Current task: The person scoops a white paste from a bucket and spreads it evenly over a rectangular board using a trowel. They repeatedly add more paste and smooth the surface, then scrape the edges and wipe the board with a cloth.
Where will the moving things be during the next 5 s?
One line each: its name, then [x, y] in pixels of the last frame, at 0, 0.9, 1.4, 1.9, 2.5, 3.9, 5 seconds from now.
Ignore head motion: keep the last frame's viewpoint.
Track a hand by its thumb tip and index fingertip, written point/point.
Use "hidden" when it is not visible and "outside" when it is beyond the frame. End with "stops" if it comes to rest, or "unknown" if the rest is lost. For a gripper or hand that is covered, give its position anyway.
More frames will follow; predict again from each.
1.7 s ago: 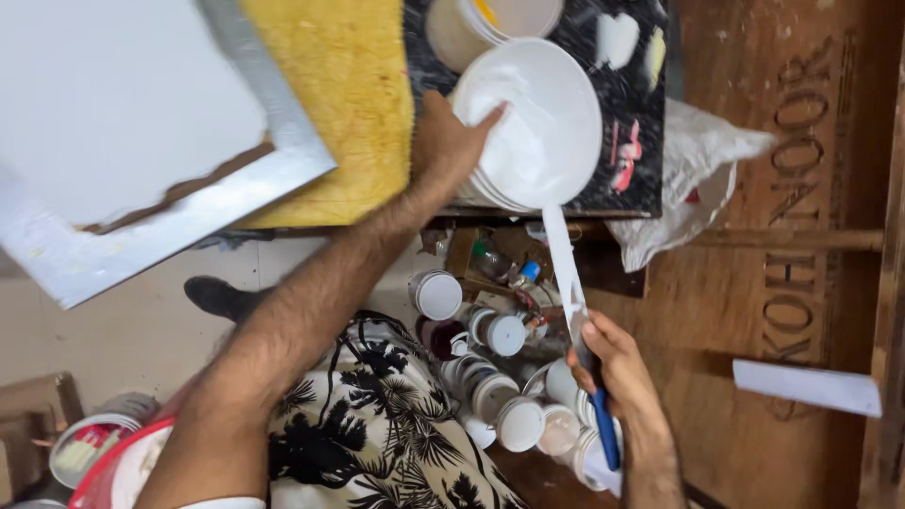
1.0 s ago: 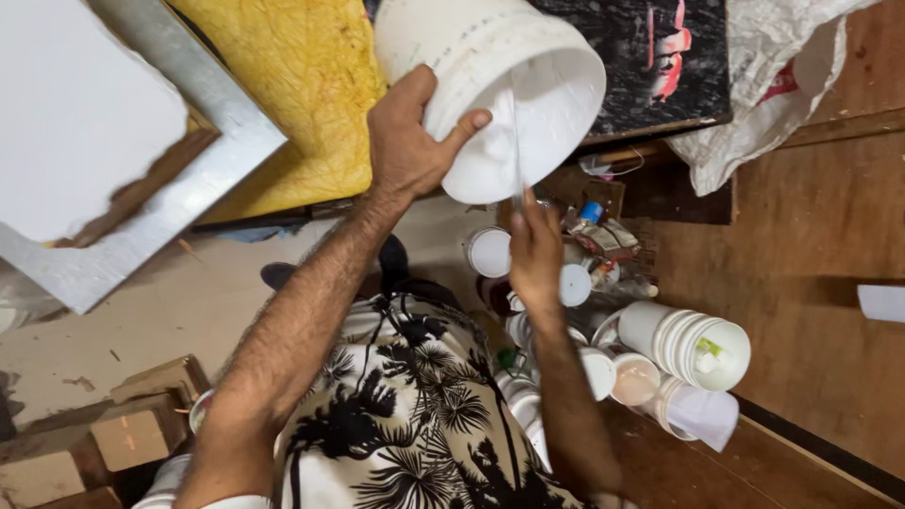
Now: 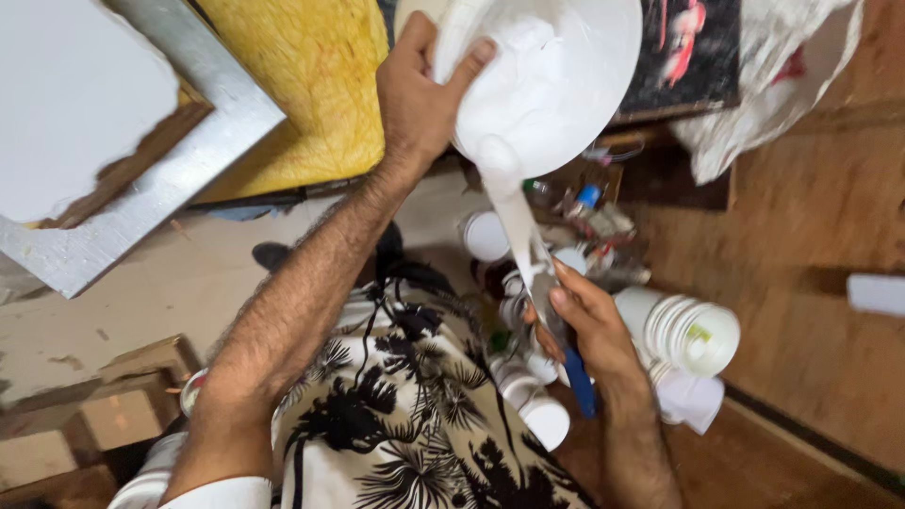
white plastic bucket of cream: [530, 73] [488, 135] [488, 135] [488, 135] [488, 135] outside outside
blue-handled metal spatula: [540, 283] [239, 7] [178, 28] [221, 75] [147, 76] [603, 251] [561, 234]
white frosted cake on silver rectangular board: [78, 113] [12, 26] [102, 8] [113, 18] [101, 44] [71, 60] [71, 60]
left hand: [492, 60]/[446, 72] [185, 210]/[197, 202] [226, 178]/[233, 168] [220, 173]/[232, 168] [171, 150]/[199, 146] [489, 8]/outside [495, 87]/[431, 59]
right hand: [556, 296]/[539, 270] [272, 17]/outside [157, 22]/[186, 6] [210, 87]/[234, 74] [128, 57]/[112, 47] [612, 265]/[597, 261] [572, 262]/[550, 225]

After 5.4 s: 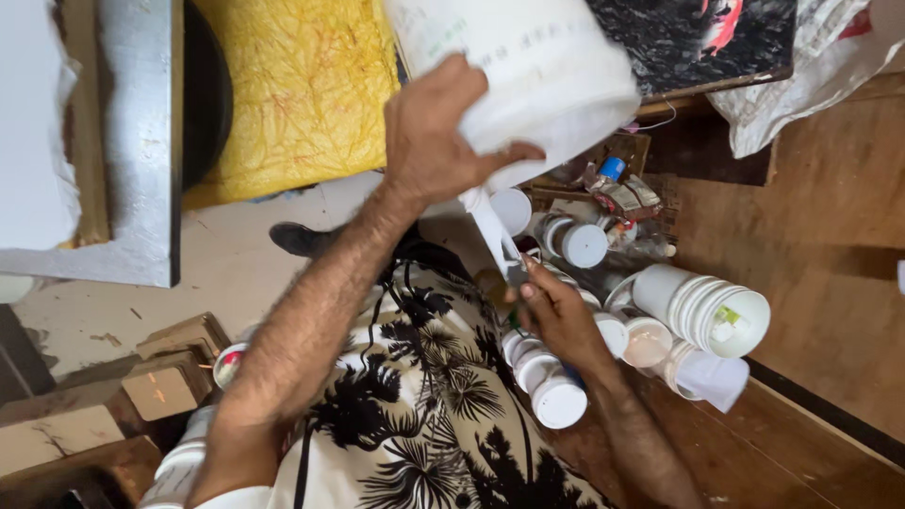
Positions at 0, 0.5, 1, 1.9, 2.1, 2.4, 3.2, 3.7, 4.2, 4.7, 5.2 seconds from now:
white plastic bucket of cream: [516, 78] outside outside outside outside outside outside outside outside outside [503, 46]
blue-handled metal spatula: [509, 262] [591, 296] [463, 74] outside outside outside outside [98, 21] [440, 135] [614, 184] [581, 213]
white frosted cake on silver rectangular board: [57, 127] [57, 127] outside outside [79, 0] [104, 4] outside outside outside outside outside
left hand: [541, 151]/[473, 111] [439, 130]/[435, 89] [215, 224]/[205, 168] [224, 159]/[242, 133] [218, 165]/[236, 138] [226, 167]/[241, 139] [174, 115]/[178, 85] [89, 26]/[95, 9] [20, 58]/[33, 49] [462, 183]/[452, 172] [513, 119]/[464, 64]
right hand: [532, 284]/[522, 255] [602, 338]/[587, 304] [510, 172]/[491, 123] outside outside outside outside [66, 16]/outside [508, 181]/[419, 139] [610, 251]/[618, 202] [563, 241]/[552, 181]

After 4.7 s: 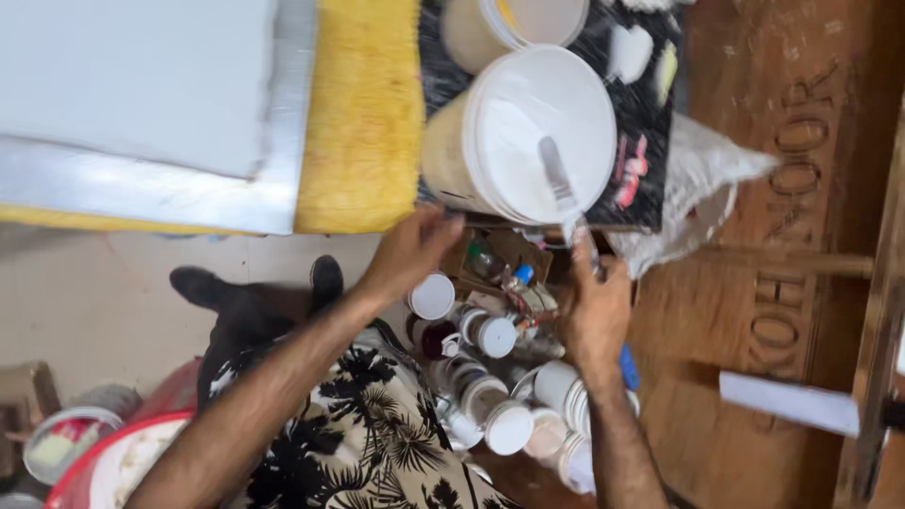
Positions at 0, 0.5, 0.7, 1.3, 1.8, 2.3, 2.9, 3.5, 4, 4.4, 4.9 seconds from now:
white plastic bucket of cream: [523, 137] [483, 129] [487, 115] [485, 125] [477, 117] [529, 95] stops
blue-handled metal spatula: [574, 226] [549, 252] [471, 243] [514, 305] [482, 295] [582, 301] outside outside outside outside outside
white frosted cake on silver rectangular board: [134, 85] [134, 85] [134, 85] [134, 85] [134, 85] [134, 85] outside outside outside outside outside
left hand: [452, 229]/[439, 221] [497, 177]/[458, 137] [506, 179]/[458, 144] [493, 162]/[442, 140] [484, 164]/[437, 154] [402, 197]/[403, 162] [283, 159]/[296, 155] [311, 134]/[318, 141] [319, 138]/[324, 144] [326, 139]/[329, 147] [335, 137]/[342, 141]
right hand: [576, 280]/[579, 240] [536, 276]/[523, 226] [483, 260]/[480, 232] [527, 336]/[514, 308] [495, 305]/[481, 282] [590, 334]/[584, 289] outside outside outside outside outside

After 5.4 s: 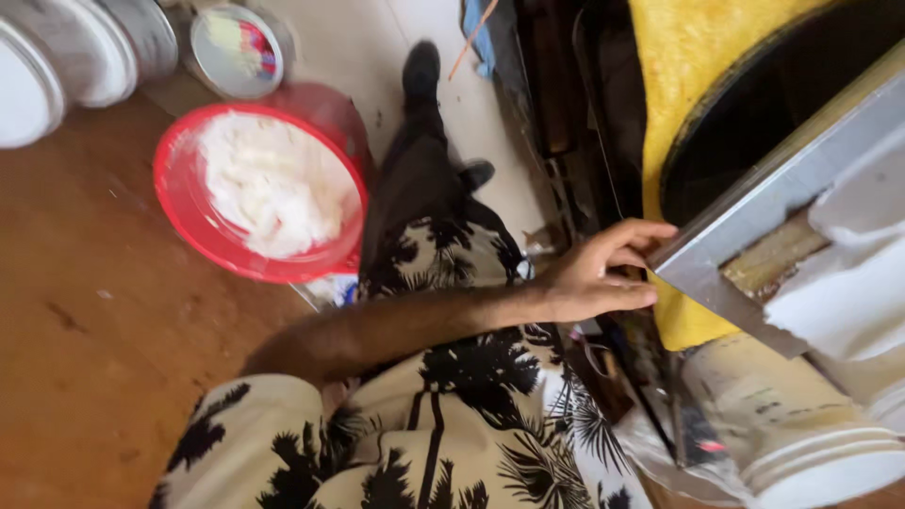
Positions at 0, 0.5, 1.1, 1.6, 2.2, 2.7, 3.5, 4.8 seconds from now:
white plastic bucket of cream: [792, 431] [792, 431] [831, 350] [812, 335] [794, 346] [767, 356] stops
blue-handled metal spatula: [840, 403] [810, 471] [657, 354] [610, 364] [611, 397] [731, 473] outside outside
white frosted cake on silver rectangular board: [834, 247] outside outside outside outside outside outside outside
left hand: [648, 297]/[664, 236] [663, 347]/[662, 288] [754, 395]/[782, 347] [755, 357]/[761, 306] [765, 351]/[765, 308] [682, 274]/[686, 252] [679, 169]/[685, 171] [694, 159]/[695, 164]
right hand: [756, 362]/[762, 325] [751, 507]/[780, 492] [651, 363]/[665, 344] [584, 393]/[613, 371] [615, 416]/[610, 388] [707, 501]/[734, 474] outside outside

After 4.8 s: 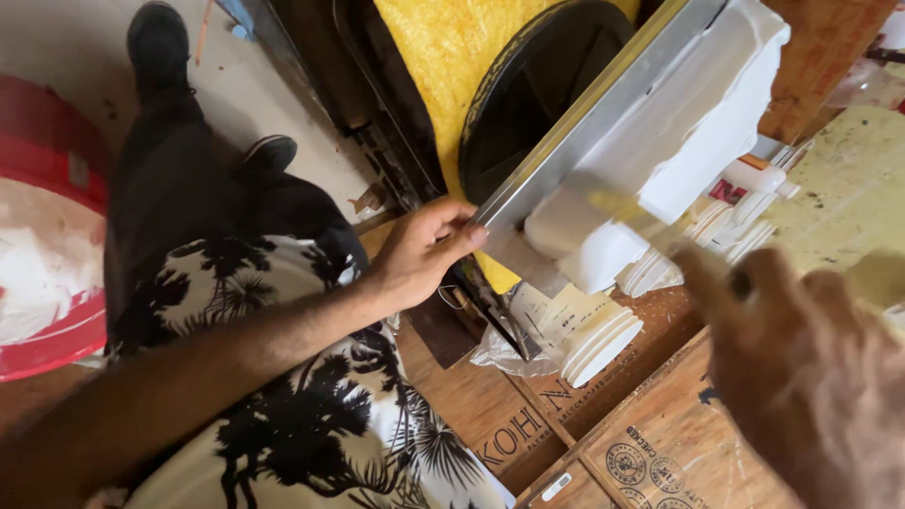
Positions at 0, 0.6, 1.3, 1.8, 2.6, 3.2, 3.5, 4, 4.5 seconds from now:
white plastic bucket of cream: [580, 331] [580, 331] [580, 331] [580, 331] [613, 314] [605, 316] [604, 314] [604, 283] [612, 306]
blue-handled metal spatula: [676, 247] [673, 259] [610, 347] [574, 379] [491, 316] [459, 361] [505, 346] [490, 399] [594, 383]
white frosted cake on silver rectangular board: [651, 148] [636, 182] [655, 187] [560, 168] [560, 168] [560, 168] [560, 168] [560, 168] [665, 129]
left hand: [481, 233]/[484, 228] [493, 208]/[495, 209] [444, 77]/[460, 83] [507, 351]/[483, 341] [586, 350]/[587, 309] [581, 329]/[572, 296] [568, 341]/[570, 302] [572, 252]/[551, 243] [489, 270]/[500, 204]
right hand: [734, 301]/[701, 255] [718, 318]/[670, 255] [661, 414]/[627, 363] [548, 406]/[565, 394] [488, 334]/[494, 313] [451, 402]/[461, 372] [495, 370]/[501, 341] [497, 421]/[480, 404] [588, 410]/[602, 376]

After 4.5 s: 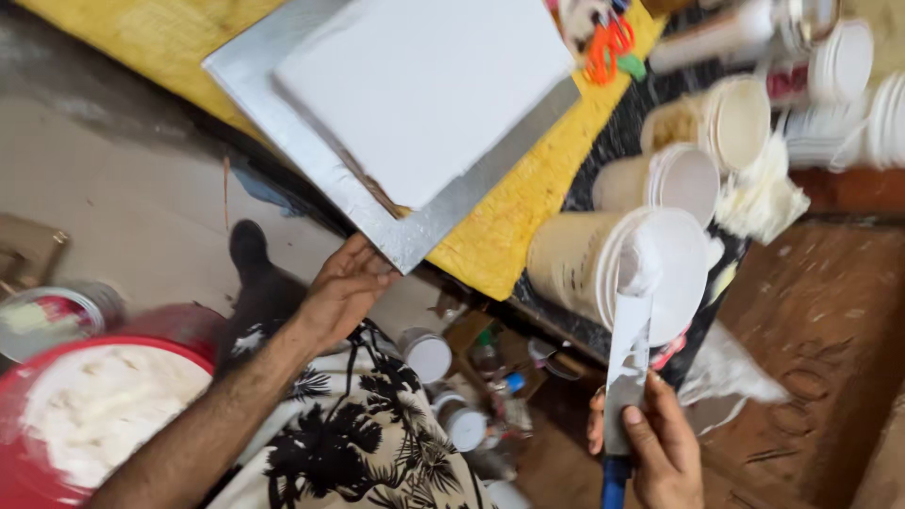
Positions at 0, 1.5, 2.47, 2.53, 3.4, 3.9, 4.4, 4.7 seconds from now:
blue-handled metal spatula: [626, 375] [438, 63] [442, 66] [445, 101] [619, 254] [614, 331] [634, 317] [597, 335]
white frosted cake on silver rectangular board: [413, 96] [436, 110] [457, 108] [457, 106] [440, 107] [458, 102] stops
left hand: [386, 277]/[388, 226] [394, 219]/[406, 232] [377, 178]/[389, 179] [375, 167]/[384, 166] [282, 84]/[294, 85] [202, 93]/[217, 81] [164, 134]/[180, 142] [402, 283]/[408, 256]
right hand: [631, 412]/[638, 363] [469, 73]/[457, 45] [478, 102]/[436, 90] [481, 107]/[440, 94] [707, 305]/[674, 254] [590, 376]/[613, 339] [639, 342]/[622, 340] [601, 363]/[583, 374]

